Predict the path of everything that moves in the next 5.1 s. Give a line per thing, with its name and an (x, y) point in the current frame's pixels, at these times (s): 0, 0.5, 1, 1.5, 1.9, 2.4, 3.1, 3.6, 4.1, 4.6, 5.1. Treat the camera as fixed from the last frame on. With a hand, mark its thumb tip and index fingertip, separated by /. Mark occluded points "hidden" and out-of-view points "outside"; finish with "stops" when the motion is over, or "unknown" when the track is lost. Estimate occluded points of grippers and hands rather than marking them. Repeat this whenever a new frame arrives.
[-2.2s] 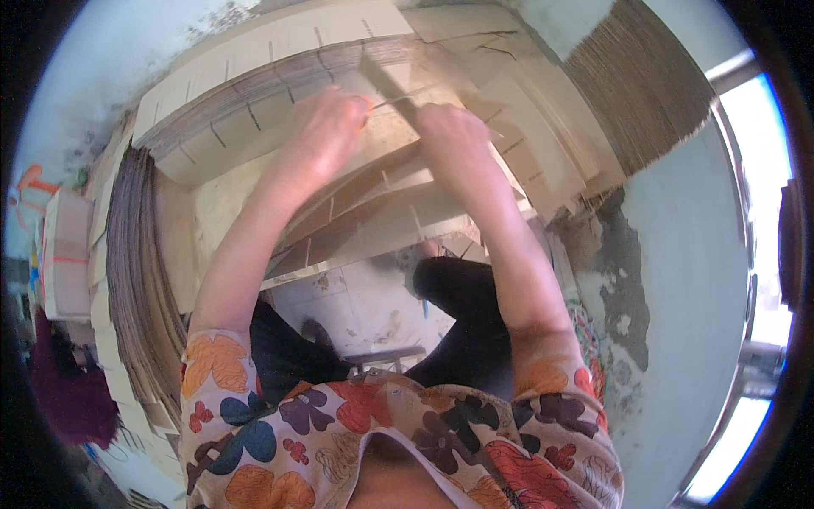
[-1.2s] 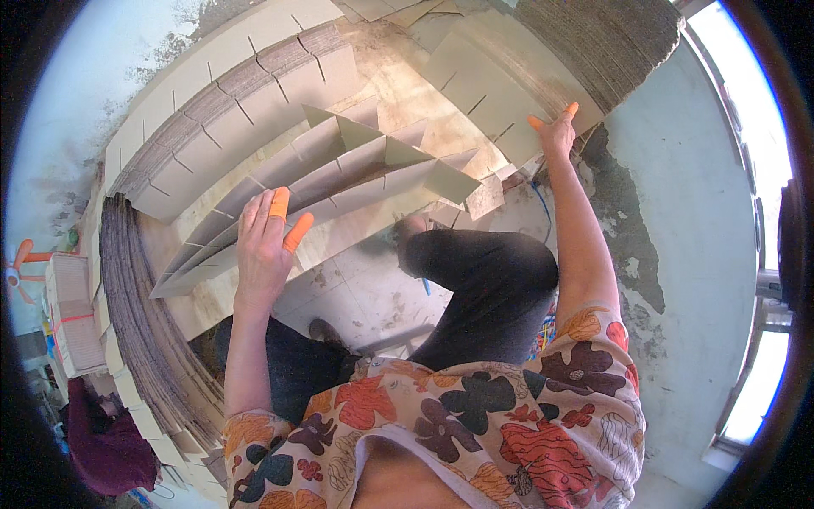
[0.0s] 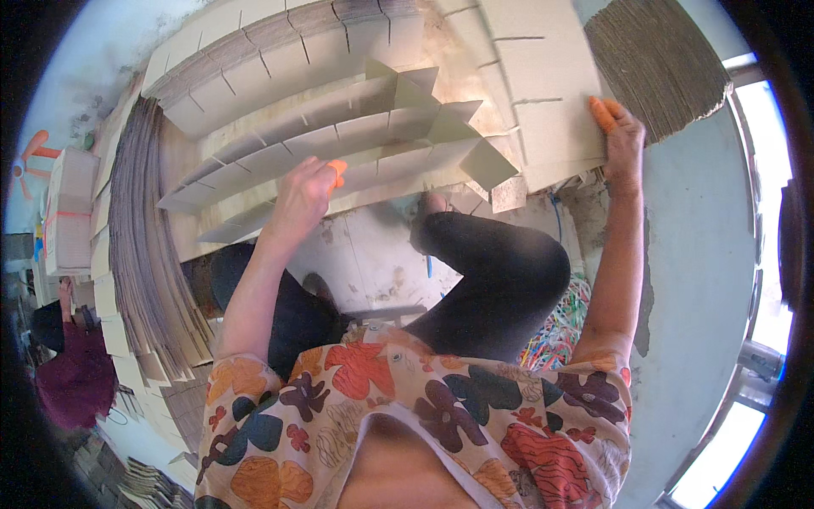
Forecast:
cardboard divider grid: (337, 143) (299, 151) (292, 160) (325, 161) (327, 162) (330, 162) (323, 163) (314, 152) (315, 162) stops
short slotted cardboard strip: (549, 89) (528, 88) (414, 108) (414, 109) (415, 111) (405, 108) (385, 124) (386, 128) (403, 159) stops
short slotted cardboard strip: hidden hidden hidden hidden hidden hidden hidden hidden hidden (552, 102) (495, 112)
left hand: (334, 181)/(341, 167) (361, 189)/(345, 166) (369, 178)/(364, 167) (329, 135)/(331, 134) (334, 135)/(332, 130) (334, 137)/(331, 130) (342, 127)/(329, 119) (314, 100)/(309, 98) (321, 116)/(306, 87) (348, 265)/(346, 260) (306, 259)/(301, 240)
right hand: (594, 100)/(590, 103) (571, 118)/(569, 116) (488, 134)/(481, 79) (485, 125)/(477, 74) (488, 126)/(475, 76) (480, 125)/(461, 75) (450, 154)/(434, 116) (444, 159)/(424, 136) (505, 120)/(534, 95) (503, 115)/(512, 109) (537, 100)/(535, 97)

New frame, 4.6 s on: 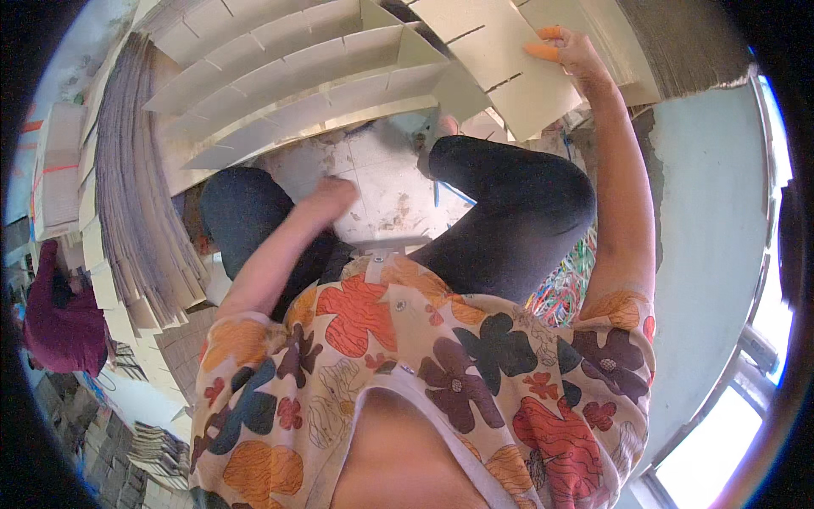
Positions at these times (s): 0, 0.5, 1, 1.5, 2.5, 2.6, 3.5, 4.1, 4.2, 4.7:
cardboard divider grid: (324, 70) (324, 70) (276, 77) (278, 76) (298, 69) (302, 66) (303, 65) (275, 78) stops
short slotted cardboard strip: (585, 32) (525, 31) (382, 8) (366, 15) (353, 58) stops
short slotted cardboard strip: hidden hidden hidden hidden (551, 8) (551, 8) (477, 20) (293, 37) (275, 44) (268, 49)
left hand: (353, 187)/(351, 182) (308, 175)/(303, 155) (343, 102)/(333, 80) (346, 94)/(339, 87) (343, 95)/(336, 83) (342, 98)/(332, 78) (322, 105)/(305, 77) (299, 108)/(291, 101) stops
right hand: (531, 38)/(540, 35) (570, 27)/(567, 26) (448, 8)/outside (418, 17)/outside (403, 44)/(390, 27) (467, 3)/outside (528, 10)/(526, 14) (362, 8)/outside (342, 11)/outside (323, 8)/outside

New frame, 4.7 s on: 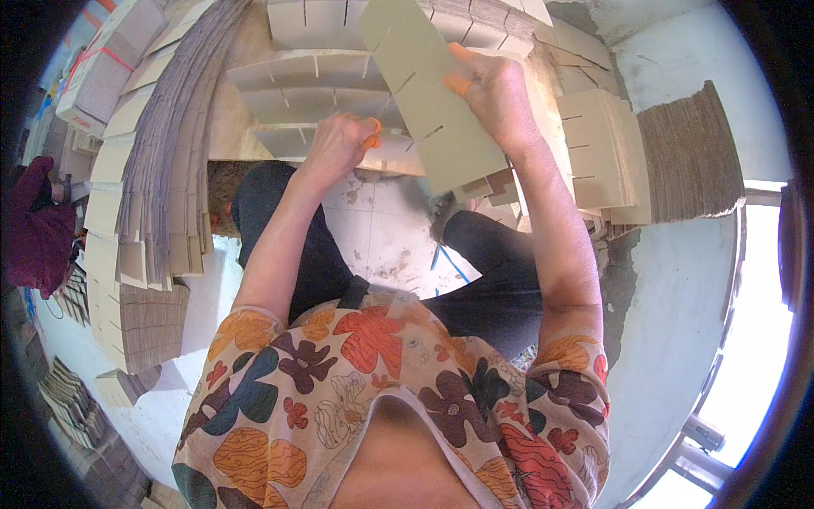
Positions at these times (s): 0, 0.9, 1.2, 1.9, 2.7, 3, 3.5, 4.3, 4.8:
cardboard divider grid: (356, 106) (354, 99) (364, 104) (390, 115) (371, 115) (346, 111) (319, 103) (382, 96) (378, 112)
short slotted cardboard strip: (549, 134) (549, 134) (549, 134) (549, 134) (549, 134) (549, 134) (549, 134) (549, 134) (473, 111)
short slotted cardboard strip: (430, 95) (405, 103) (404, 113) (402, 120) stops
short slotted cardboard strip: hidden (596, 150) (596, 150) (591, 142) (535, 90) (437, 92) (359, 92) (350, 117) (351, 121)
left hand: (374, 140)/(371, 132) (378, 142)/(375, 132) (380, 141)/(376, 132) (369, 151)/(366, 127) (327, 148)/(324, 114) (325, 145)/(321, 130) (329, 139)/(326, 132) stops
right hand: (452, 78)/(455, 55) (417, 97)/(421, 93) (404, 106)/(408, 102) (549, 145)/(555, 143) (562, 93)/(565, 79) (467, 80)/(478, 40) (377, 82)/(378, 59) (351, 116)/(355, 109) (507, 132)/(534, 103)

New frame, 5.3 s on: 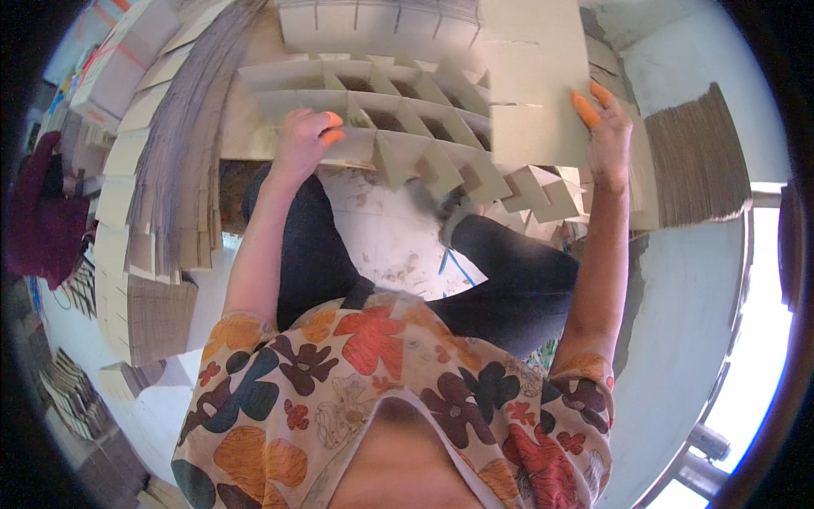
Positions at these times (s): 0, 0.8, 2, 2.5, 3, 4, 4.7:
cardboard divider grid: (394, 121) (455, 128) (405, 118) (388, 119) (399, 103) hidden hidden
short slotted cardboard strip: (541, 79) (304, 96) (299, 118) hidden hidden hidden hidden
left hand: (338, 135)/(336, 123) (303, 138)/(300, 128) (305, 128)/(301, 116) (327, 99)/(337, 52) (336, 92)/(345, 78) (304, 159)/(287, 139) (441, 422)/(550, 419)
right hand: (571, 97)/(577, 84) (347, 79)/(354, 67) (313, 128)/(322, 114) (428, 108)/(454, 92) (454, 123)/(457, 93) outside (637, 477)/(692, 419)

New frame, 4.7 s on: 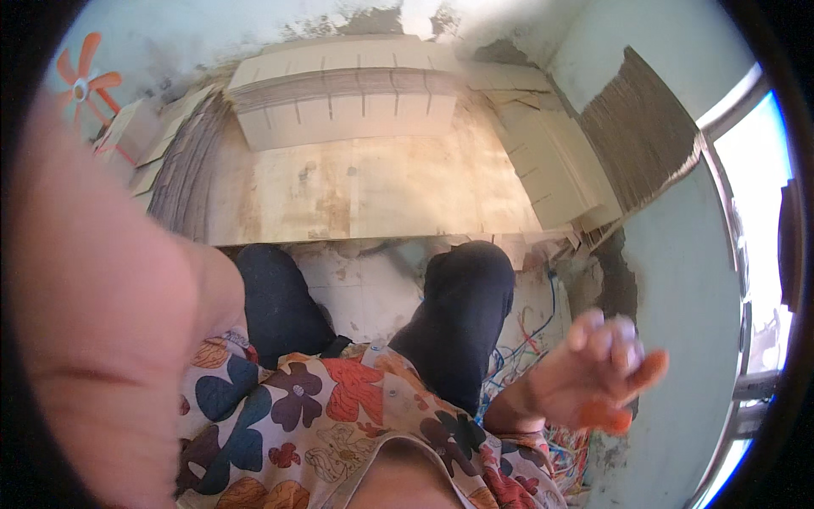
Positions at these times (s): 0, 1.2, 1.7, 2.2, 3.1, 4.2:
short slotted cardboard strip: (547, 172) (547, 172) (547, 172) (547, 172) (542, 163) (544, 79)
long slotted cardboard strip: hidden hidden (370, 58) (370, 58) (370, 58) (345, 51)
left hand: (339, 397)/(400, 368) (358, 333)/(406, 305) (381, 283)/(414, 261) (392, 270)/(418, 250) (387, 131)/(381, 121) (390, 52)/(390, 49)

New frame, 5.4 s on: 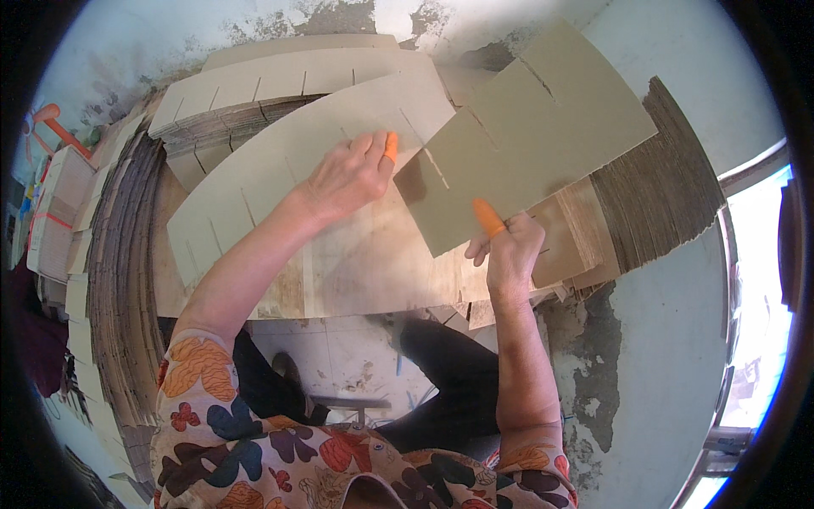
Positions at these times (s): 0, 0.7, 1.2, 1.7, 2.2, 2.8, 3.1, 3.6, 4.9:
short slotted cardboard strip: (524, 137) (512, 141) (500, 145) (507, 144) (504, 138) (489, 149) (481, 152) (480, 147) (467, 258)
long slotted cardboard strip: (299, 159) (311, 245) (350, 248) (345, 250) (363, 282) (351, 282) (354, 281) (356, 282) (366, 297)
long slotted cardboard strip: (280, 76) (280, 76) (296, 82) (304, 123) (311, 193) (349, 222) (353, 223) (355, 229) (367, 259)
long slotted cardboard strip: hidden hidden hidden (303, 74) (303, 74) (294, 78) (297, 83) (292, 103) (360, 230)
left hand: (371, 166)/(389, 141) (430, 248)/(418, 216) (359, 94)/(362, 86) (383, 140)/(397, 120) (404, 211)/(419, 188) (375, 94)/(364, 78) (366, 92)/(370, 88) (381, 105)/(390, 97) (328, 261)/(320, 226)
right hand: (483, 205)/(479, 214) (477, 207)/(470, 204) (463, 204)/(458, 205) (466, 202)/(466, 211) (486, 204)/(489, 201) (472, 206)/(471, 202) (467, 207)/(468, 205) (468, 206)/(477, 214) (536, 228)/(552, 209)

